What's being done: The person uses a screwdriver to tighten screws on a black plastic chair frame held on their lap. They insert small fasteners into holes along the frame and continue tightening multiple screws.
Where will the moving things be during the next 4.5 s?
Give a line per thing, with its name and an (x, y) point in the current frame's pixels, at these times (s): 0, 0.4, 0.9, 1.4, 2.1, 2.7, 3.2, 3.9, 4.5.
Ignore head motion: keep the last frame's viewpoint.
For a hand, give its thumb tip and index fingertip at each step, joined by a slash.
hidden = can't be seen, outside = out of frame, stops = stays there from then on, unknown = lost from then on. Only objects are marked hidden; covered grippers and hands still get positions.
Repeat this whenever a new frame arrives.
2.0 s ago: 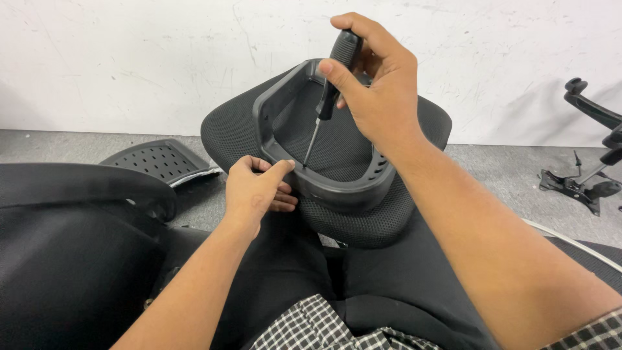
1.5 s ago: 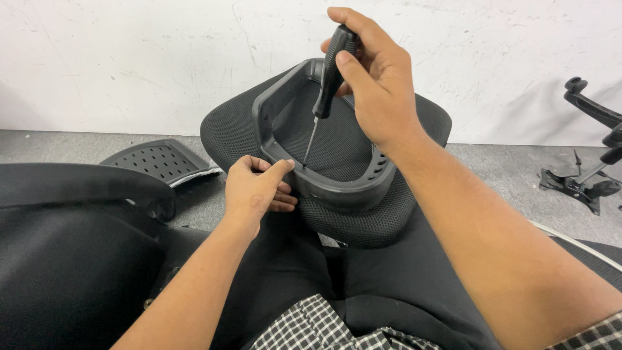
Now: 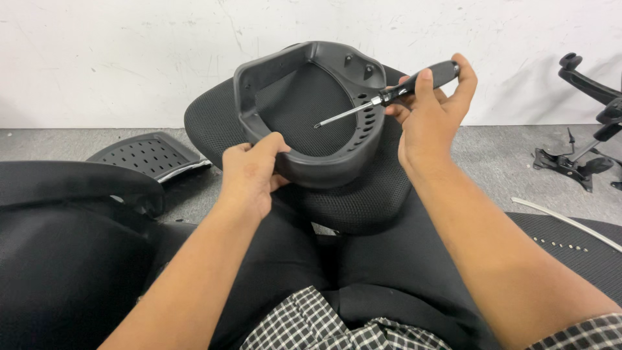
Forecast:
black-handled screwdriver: (394, 93) (389, 111) (386, 117) (385, 122) (361, 111) stops
black plastic chair frame: (313, 165) (304, 153) (318, 162) (322, 146) (321, 148) (321, 147) (320, 146) (324, 150) (326, 156)
left hand: (284, 143)/(280, 147) (265, 121)/(261, 135) (301, 149)/(294, 157) (271, 132)/(273, 134) (249, 107)/(249, 122) (251, 105)/(255, 115) (254, 89)/(264, 114) (260, 118)/(274, 121) (268, 127)/(282, 128)
right hand: (426, 75)/(454, 58) (423, 102)/(435, 101) (419, 109)/(415, 115) (419, 114)/(415, 117) (376, 98)/(392, 86) (376, 99)/(389, 98) (375, 100)/(388, 101) (373, 100)/(389, 97) (376, 96)/(393, 92)

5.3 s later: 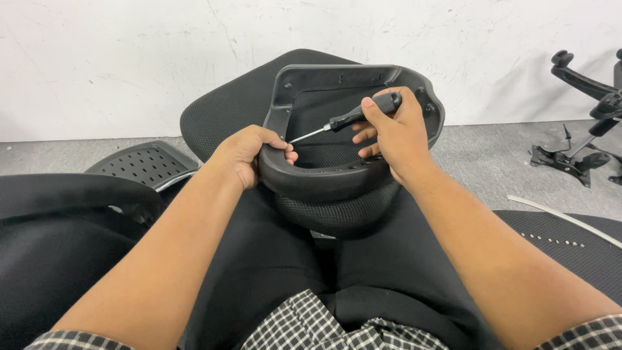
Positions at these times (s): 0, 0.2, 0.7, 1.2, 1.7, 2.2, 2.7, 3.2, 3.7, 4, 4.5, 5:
black-handled screwdriver: (347, 119) (346, 118) (349, 113) (346, 94) (340, 87) (335, 84) (332, 90) (337, 87) (336, 84) (326, 76) (328, 76) (332, 82)
left hand: (281, 144)/(284, 142) (281, 143)/(284, 142) (277, 144)/(283, 146) (275, 142)/(289, 150) (277, 143)/(290, 150) (276, 144)/(288, 150) (273, 137)/(287, 147) stops
right hand: (367, 98)/(377, 102) (366, 98)/(377, 101) (371, 90)/(382, 90) (366, 66)/(380, 55) (355, 59)/(369, 42) (350, 58)/(355, 36) (344, 77)/(349, 54) (353, 68)/(363, 48) (353, 60)/(359, 36) (345, 53)/(344, 10) (347, 32)/(339, 14) (353, 36)/(352, 33)

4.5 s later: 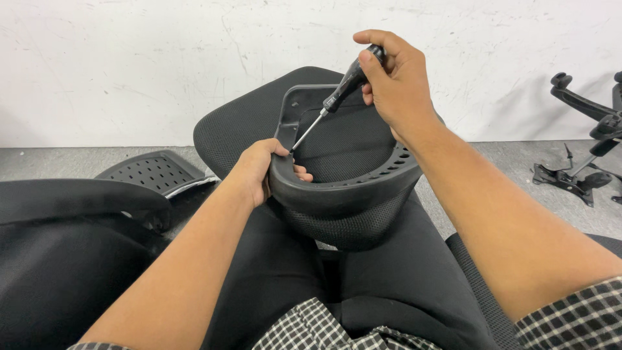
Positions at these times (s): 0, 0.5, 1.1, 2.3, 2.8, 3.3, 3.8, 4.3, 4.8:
right hand: (361, 54)/(353, 37) (365, 57)/(364, 55) (363, 61)/(364, 37) (352, 44)/(356, 26) (357, 46)/(359, 24) (363, 48)/(365, 23) (354, 63)/(364, 33) (353, 53)/(359, 25) (351, 48)/(359, 21)

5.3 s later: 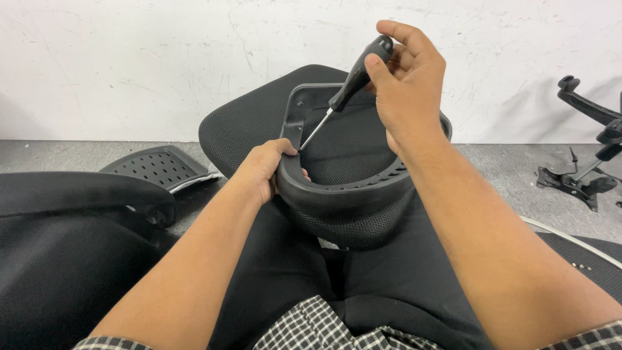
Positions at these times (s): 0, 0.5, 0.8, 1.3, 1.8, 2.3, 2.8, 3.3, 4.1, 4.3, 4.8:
black-handled screwdriver: (348, 91) (344, 92) (347, 95) (350, 96) (371, 102) (364, 120) (346, 153) (342, 154) (337, 151) (338, 153) (352, 133)
left hand: (292, 149)/(295, 157) (291, 147)/(294, 155) (290, 148)/(294, 155) (290, 147)/(295, 155) (289, 148)/(294, 154) (290, 145)/(292, 154) (288, 139)/(291, 155) (286, 144)/(287, 151) (281, 135)/(285, 142) (281, 141)/(283, 149) (282, 148)/(279, 149)
right hand: (369, 57)/(375, 25) (363, 59)/(375, 29) (366, 55)/(379, 29) (387, 59)/(387, 36) (386, 77)/(400, 60) (378, 98)/(392, 97) (353, 165)/(352, 153) (350, 164)/(345, 153) (345, 159)/(339, 156) (344, 162)/(339, 151) (364, 142)/(367, 128)

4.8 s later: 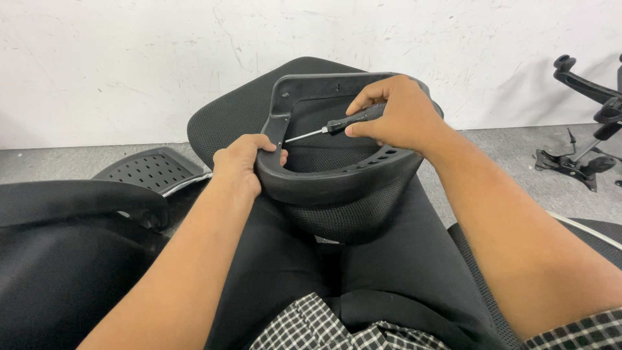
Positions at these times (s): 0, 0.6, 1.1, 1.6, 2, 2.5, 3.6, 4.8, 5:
black-handled screwdriver: (340, 124) (345, 102) stops
right hand: (353, 133)/(355, 119) (354, 90)/(371, 64) (352, 89)/(367, 75) (361, 82)/(379, 69) (356, 83)/(373, 71) (378, 55)/(367, 71) (376, 64)/(376, 52) (380, 82)/(394, 55) (380, 77)/(383, 62)

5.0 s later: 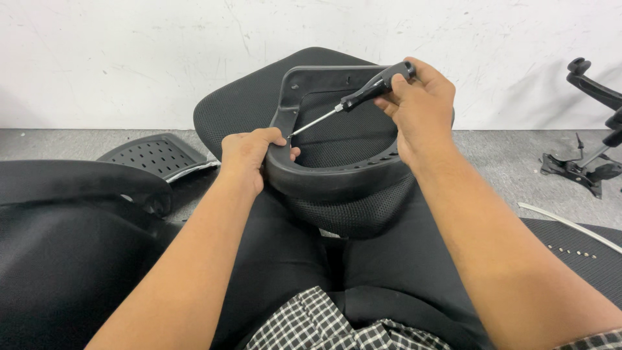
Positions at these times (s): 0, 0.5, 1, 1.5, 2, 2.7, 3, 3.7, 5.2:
black-handled screwdriver: (355, 99) (357, 109) (358, 108) (367, 104) (372, 111) (376, 126) (377, 118) (376, 88) (347, 79)
black plastic chair frame: (337, 173) (338, 174) (339, 173) (338, 175) (337, 178) (345, 190) (355, 202) (348, 192) (350, 193)
left hand: (281, 138)/(279, 140) (273, 134)/(259, 141) (287, 136)/(288, 136) (285, 138)/(285, 139) (273, 121)/(271, 143) (288, 145)/(295, 144) (283, 153)/(294, 144) (287, 146)/(291, 147) (288, 147)/(295, 149)
right hand: (396, 74)/(400, 58) (397, 85)/(400, 74) (399, 82)/(403, 69) (411, 80)/(416, 67) (415, 91)/(423, 81) (417, 106)/(422, 98) (419, 98)/(426, 86) (419, 52)/(435, 33) (373, 28)/outside

